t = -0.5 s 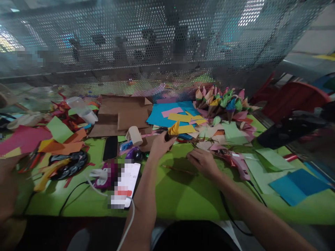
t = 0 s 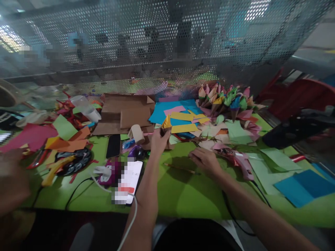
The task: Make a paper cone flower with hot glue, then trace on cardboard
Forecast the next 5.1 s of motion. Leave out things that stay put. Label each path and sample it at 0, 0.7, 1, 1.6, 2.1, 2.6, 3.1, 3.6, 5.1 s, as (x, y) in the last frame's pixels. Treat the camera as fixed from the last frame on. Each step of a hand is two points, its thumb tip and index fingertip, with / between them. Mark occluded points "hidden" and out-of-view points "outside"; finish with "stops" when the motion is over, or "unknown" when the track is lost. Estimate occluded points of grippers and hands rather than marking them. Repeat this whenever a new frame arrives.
yellow paper cone flower: (166, 125) (170, 129) (178, 136) (177, 133) stops
small clear packet of green beads: (150, 156) (150, 156) (150, 156) (150, 156) (165, 146) (186, 133) (188, 133) (191, 137) (192, 142)
left hand: (170, 130)/(166, 134) (174, 136)/(171, 135) (184, 143)/(174, 134) (168, 127)/(169, 123) (158, 125)/(160, 121) (165, 123)/(169, 131) (190, 136)/(191, 137) (192, 138)/(192, 139) (191, 142)/(194, 142)
right hand: (190, 154)/(189, 159) (190, 155)/(190, 161) (192, 155)/(192, 160) (166, 155)/(166, 153) (155, 150)/(156, 146) (192, 136)/(191, 134) (195, 141)/(192, 142) (195, 141)/(196, 137) (197, 140)/(195, 141)

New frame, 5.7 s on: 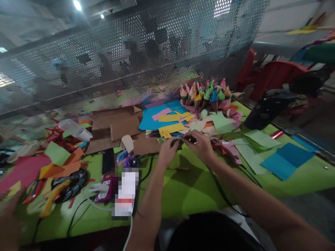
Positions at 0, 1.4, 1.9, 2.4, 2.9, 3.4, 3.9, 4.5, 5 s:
left hand: (179, 141)/(181, 142) (177, 141)/(175, 140) (182, 144)/(177, 134) (182, 144)/(180, 135) (179, 141)/(181, 134) (180, 142)/(179, 130) (180, 142)/(180, 143) stops

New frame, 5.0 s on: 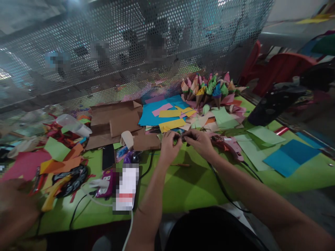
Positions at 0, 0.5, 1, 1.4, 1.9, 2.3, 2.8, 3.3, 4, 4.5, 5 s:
left hand: (179, 139)/(179, 140) (179, 140)/(179, 141) (180, 137)/(179, 142) (180, 140)/(180, 144) (180, 140)/(180, 143) (179, 137)/(180, 131) (186, 139)/(184, 133) (181, 136)/(181, 134) (180, 137)/(182, 136) (181, 136)/(182, 137) (181, 136)/(179, 140)
right hand: (185, 138)/(183, 139) (186, 139)/(184, 140) (185, 139)/(184, 139) (187, 136)/(186, 137) (186, 136)/(185, 136) (186, 134)/(187, 136) (186, 132)/(187, 135) (184, 134)/(186, 132) (183, 135)/(183, 135) stops

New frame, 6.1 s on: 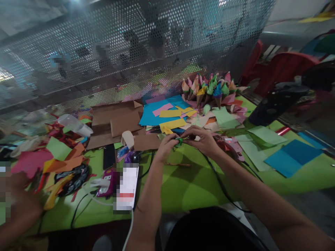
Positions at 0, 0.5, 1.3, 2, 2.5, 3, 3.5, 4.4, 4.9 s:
small clear packet of green beads: (179, 141) (180, 139) (180, 139) (177, 139) (173, 139) (171, 148) (169, 154) stops
left hand: (178, 141)/(178, 142) (181, 141)/(180, 142) (181, 142)/(178, 142) (180, 141)/(178, 142) (177, 140)/(176, 141) (173, 153)/(174, 148) (171, 159)/(173, 151) (174, 152)/(175, 144) (170, 150)/(173, 143)
right hand: (182, 141)/(181, 139) (183, 140)/(184, 141) (183, 139)/(185, 139) (183, 139)/(184, 139) (189, 134)/(189, 133) (191, 130)/(192, 132) (188, 135)/(190, 130) (189, 131)/(186, 129) (188, 133)/(187, 129)

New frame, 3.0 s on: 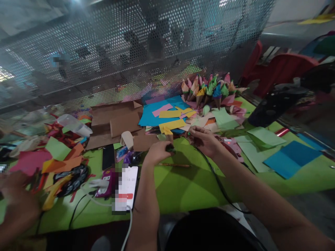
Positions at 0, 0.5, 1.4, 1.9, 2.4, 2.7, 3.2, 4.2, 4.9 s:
small clear packet of green beads: (171, 149) (168, 154) (168, 158) stops
left hand: (173, 154)/(173, 149) (171, 160)/(172, 152) (174, 153)/(174, 145) (170, 151)/(172, 143) (168, 150)/(172, 143) (168, 149)/(172, 143) (169, 148)/(172, 142) stops

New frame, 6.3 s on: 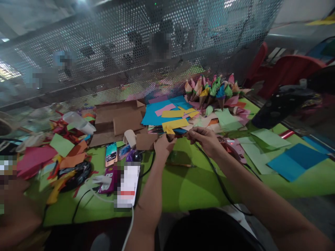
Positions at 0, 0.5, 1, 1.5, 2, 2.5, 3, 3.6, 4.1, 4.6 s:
yellow paper cone flower: (171, 133) (168, 127) (171, 128) (174, 131) (178, 133) (181, 136) (186, 138) stops
left hand: (175, 138)/(169, 139) (172, 133)/(167, 131) (177, 135)/(169, 131) (181, 139)/(177, 132) (186, 142)/(181, 136) (188, 145)/(184, 138) (192, 147)/(189, 137) stops
right hand: (190, 133)/(189, 134) (189, 135)/(188, 131) (194, 127)/(191, 132) (190, 132)/(190, 130) (194, 128)/(193, 129) (196, 127)/(197, 126) (196, 126)/(196, 124) (195, 128)/(194, 126) (194, 128)/(194, 127) (196, 126)/(193, 122)

